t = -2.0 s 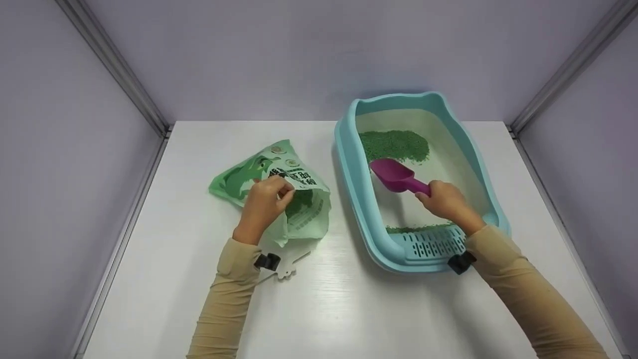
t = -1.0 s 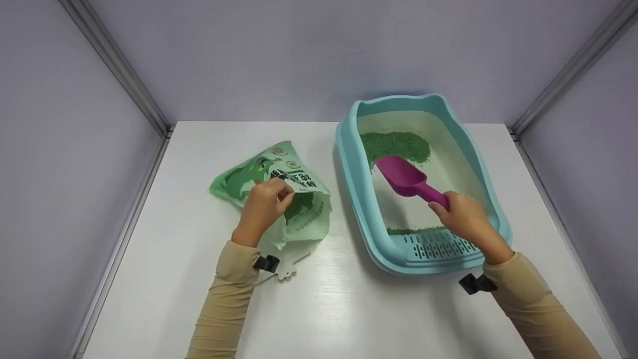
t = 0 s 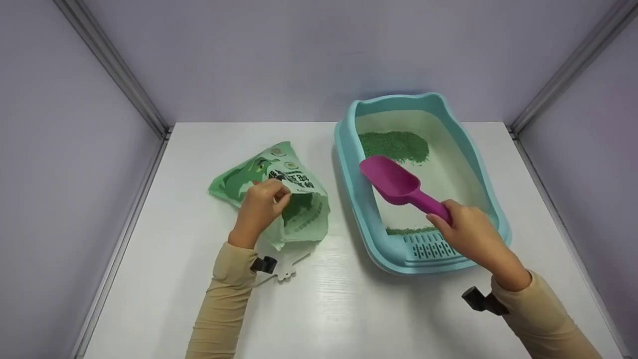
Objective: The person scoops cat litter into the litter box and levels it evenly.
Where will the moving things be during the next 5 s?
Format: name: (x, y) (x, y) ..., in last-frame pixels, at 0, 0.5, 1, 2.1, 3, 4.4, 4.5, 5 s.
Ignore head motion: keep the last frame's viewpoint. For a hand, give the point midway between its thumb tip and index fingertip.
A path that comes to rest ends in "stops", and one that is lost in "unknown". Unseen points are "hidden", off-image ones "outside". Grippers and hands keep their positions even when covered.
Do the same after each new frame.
magenta plastic scoop: (401, 186) (386, 196) (372, 207) (345, 226) (335, 227) (322, 229) (319, 230) (305, 232)
right hand: (432, 215) (420, 224) (409, 234) (383, 245) (368, 242) (348, 239) (345, 240) (327, 244)

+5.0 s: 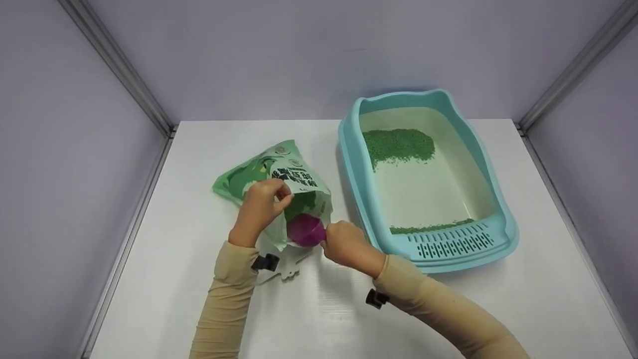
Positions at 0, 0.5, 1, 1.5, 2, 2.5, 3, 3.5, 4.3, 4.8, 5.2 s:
magenta plastic scoop: (308, 231) (300, 224) (295, 221) (296, 222) (301, 225) (304, 224) (314, 223) (319, 224) (317, 231) stops
right hand: (330, 243) (315, 238) (308, 235) (315, 239) (319, 248) (323, 247) (333, 252) (341, 254) (346, 261) (352, 262) (355, 261)

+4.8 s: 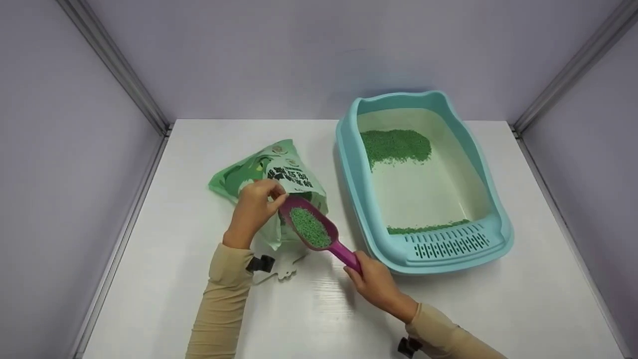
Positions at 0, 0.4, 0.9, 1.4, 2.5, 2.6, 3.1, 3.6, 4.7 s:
magenta plastic scoop: (317, 232) (320, 231) (324, 231) (332, 228) (346, 223) (348, 223) (361, 215) (373, 207) (394, 191)
right hand: (349, 262) (352, 261) (359, 261) (368, 260) (386, 254) (385, 254) (396, 247) (407, 240) (425, 222)

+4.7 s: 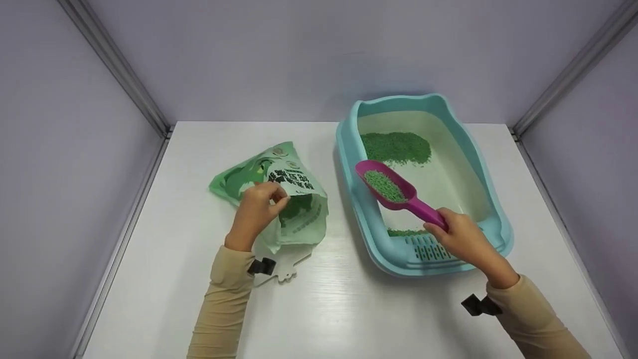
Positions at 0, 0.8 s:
magenta plastic scoop: (396, 192) (408, 183)
right hand: (427, 223) (438, 211)

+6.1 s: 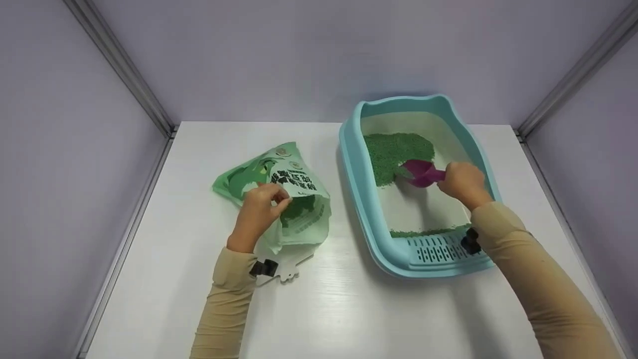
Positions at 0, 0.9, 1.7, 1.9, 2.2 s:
right hand: (445, 182) (447, 186) (449, 193) stops

